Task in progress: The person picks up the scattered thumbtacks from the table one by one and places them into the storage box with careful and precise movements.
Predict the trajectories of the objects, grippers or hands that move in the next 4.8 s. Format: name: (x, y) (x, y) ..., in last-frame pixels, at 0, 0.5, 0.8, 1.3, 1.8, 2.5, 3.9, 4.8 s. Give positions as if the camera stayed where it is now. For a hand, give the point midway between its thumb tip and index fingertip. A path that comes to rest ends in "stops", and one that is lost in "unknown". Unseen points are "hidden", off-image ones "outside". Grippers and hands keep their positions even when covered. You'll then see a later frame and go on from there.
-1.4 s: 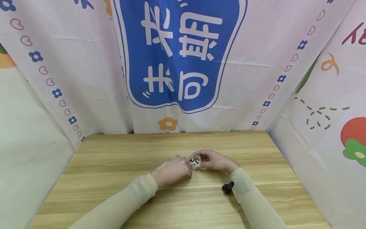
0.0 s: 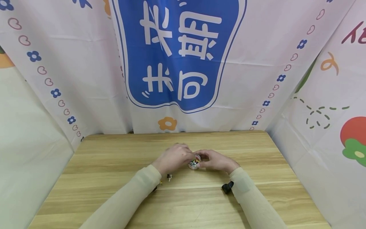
red thumbtack: hidden hidden (160, 174) (160, 174) (160, 173) (165, 168) (191, 158) hidden
left hand: (189, 160) (183, 163) (175, 164) (159, 170) (155, 173) (159, 168) (187, 160) (177, 164)

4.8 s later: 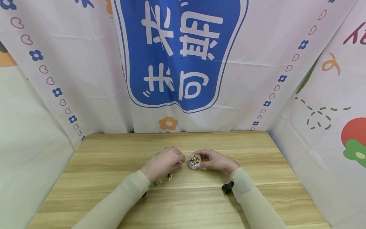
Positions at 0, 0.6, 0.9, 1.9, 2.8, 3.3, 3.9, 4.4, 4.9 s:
black thumbtack: (169, 176) (169, 176) (168, 176) (173, 169) (185, 162) hidden hidden hidden hidden
left hand: (177, 164) (165, 173) (162, 175) (168, 171) (180, 165) (185, 161) (174, 167) (169, 175) (168, 177)

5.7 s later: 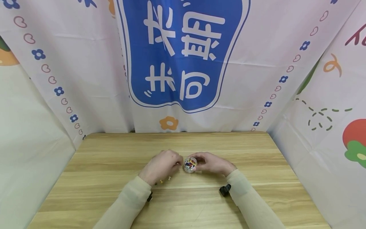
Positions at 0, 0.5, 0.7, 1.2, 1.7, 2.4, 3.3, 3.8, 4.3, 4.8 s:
white thumbtack: (169, 178) (169, 178) (169, 178) (169, 178) (170, 178) (176, 172) hidden hidden hidden hidden
left hand: (175, 166) (184, 166) (185, 167) (173, 170) (164, 178) (171, 172) (182, 161) (179, 163) (168, 168) (157, 178)

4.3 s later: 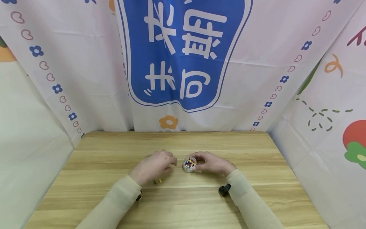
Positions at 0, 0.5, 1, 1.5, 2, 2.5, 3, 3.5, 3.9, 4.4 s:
yellow thumbtack: (160, 181) (160, 181) (161, 181) (162, 180) (171, 173) (180, 166) (189, 159) hidden hidden hidden
left hand: (168, 168) (156, 178) (155, 181) (158, 181) (165, 170) (174, 164) (182, 161) (178, 161) (169, 165) (156, 174)

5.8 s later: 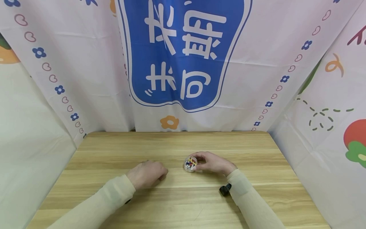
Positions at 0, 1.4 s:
left hand: (154, 178) (187, 164)

